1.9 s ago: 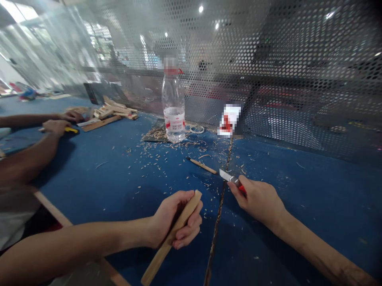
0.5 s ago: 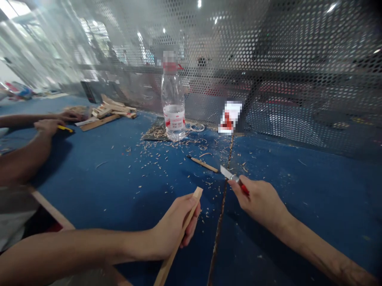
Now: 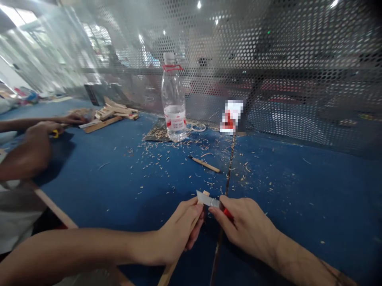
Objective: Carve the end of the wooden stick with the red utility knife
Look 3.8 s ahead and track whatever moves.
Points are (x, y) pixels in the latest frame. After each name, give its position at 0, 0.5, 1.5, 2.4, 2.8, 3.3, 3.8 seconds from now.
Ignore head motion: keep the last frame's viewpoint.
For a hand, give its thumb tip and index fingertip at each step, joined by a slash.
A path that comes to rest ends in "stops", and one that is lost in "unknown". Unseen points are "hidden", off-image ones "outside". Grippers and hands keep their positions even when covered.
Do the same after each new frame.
flat wooden stick: (183, 241) hidden hidden (175, 244) (181, 249) (177, 249) (181, 249)
red utility knife: (222, 209) (245, 178) (245, 178) (231, 195) (230, 208) (225, 213) (226, 216)
right hand: (211, 205)/(222, 219) (231, 176)/(241, 191) (231, 177)/(240, 192) (221, 191)/(233, 204) (218, 203)/(232, 217) (213, 207)/(226, 219) (213, 212)/(222, 222)

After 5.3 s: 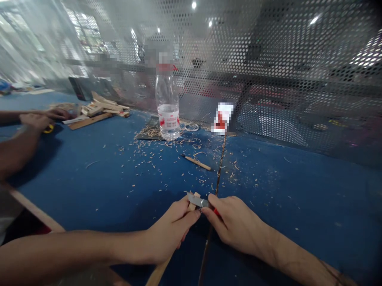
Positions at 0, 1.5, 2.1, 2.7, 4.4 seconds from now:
left hand: (205, 207)/(196, 216) (205, 211)/(198, 216) (202, 213)/(195, 222) (203, 208)/(196, 217) (210, 219)/(198, 227)
right hand: (202, 208)/(210, 217) (205, 206)/(212, 217) (203, 211)/(209, 216) (205, 204)/(210, 205) (205, 215)/(215, 226)

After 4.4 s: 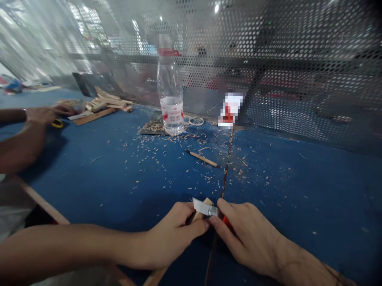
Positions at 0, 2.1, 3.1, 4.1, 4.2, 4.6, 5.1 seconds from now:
red utility knife: (221, 216) (235, 182) (218, 214) (245, 173) (240, 175) (241, 167) (222, 209)
left hand: (216, 221)/(203, 228) (202, 219)/(205, 213) (208, 215)/(212, 217) (204, 222)/(197, 225) (204, 217)/(198, 223) (206, 211)/(196, 229) (203, 215)/(197, 224)
right hand: (210, 215)/(222, 227) (229, 179)/(235, 191) (208, 212)/(215, 222) (237, 170)/(240, 177) (233, 172)/(235, 178) (234, 169)/(232, 175) (211, 208)/(224, 218)

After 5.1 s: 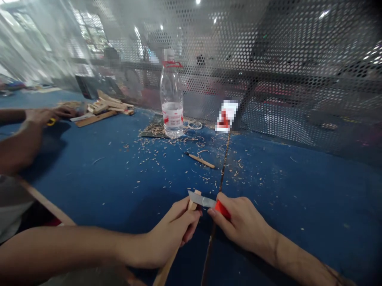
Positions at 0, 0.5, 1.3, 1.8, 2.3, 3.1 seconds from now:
left hand: (202, 212)/(196, 221) (203, 211)/(186, 236) (206, 210)/(197, 209) (206, 210)/(199, 214) (205, 207)/(198, 213) (205, 204)/(197, 209)

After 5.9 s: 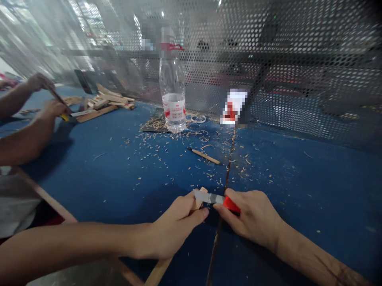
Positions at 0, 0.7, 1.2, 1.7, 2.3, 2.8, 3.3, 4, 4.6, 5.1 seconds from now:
flat wooden stick: (176, 238) (177, 241) (177, 245) (177, 244) (179, 242) hidden hidden (175, 246) stops
red utility knife: (226, 203) (227, 199) (244, 178) (230, 203) (224, 209) (226, 207) (250, 178) (225, 211) (226, 208) (238, 193)
left hand: (211, 210)/(204, 211) (210, 205)/(201, 209) (211, 215)/(198, 217) (213, 215)/(199, 222) (207, 213)/(198, 221) unknown
right hand: (215, 203)/(231, 210) (216, 198)/(230, 205) (233, 177)/(244, 190) (218, 198)/(234, 211) (212, 209)/(227, 219) (215, 209)/(229, 211) (237, 174)/(248, 187) (212, 211)/(227, 220) (214, 208)/(228, 215) (227, 189)/(240, 202)

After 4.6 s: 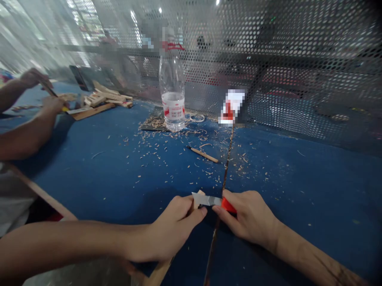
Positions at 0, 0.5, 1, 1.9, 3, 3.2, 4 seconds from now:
red utility knife: (224, 204) (236, 190) (225, 207) (230, 188) (224, 204) (240, 185) (222, 210)
right hand: (212, 205)/(226, 211) (225, 186)/(237, 199) (213, 206)/(228, 218) (220, 188)/(235, 199) (212, 203)/(225, 206) (226, 183)/(239, 196) (208, 210)/(224, 221)

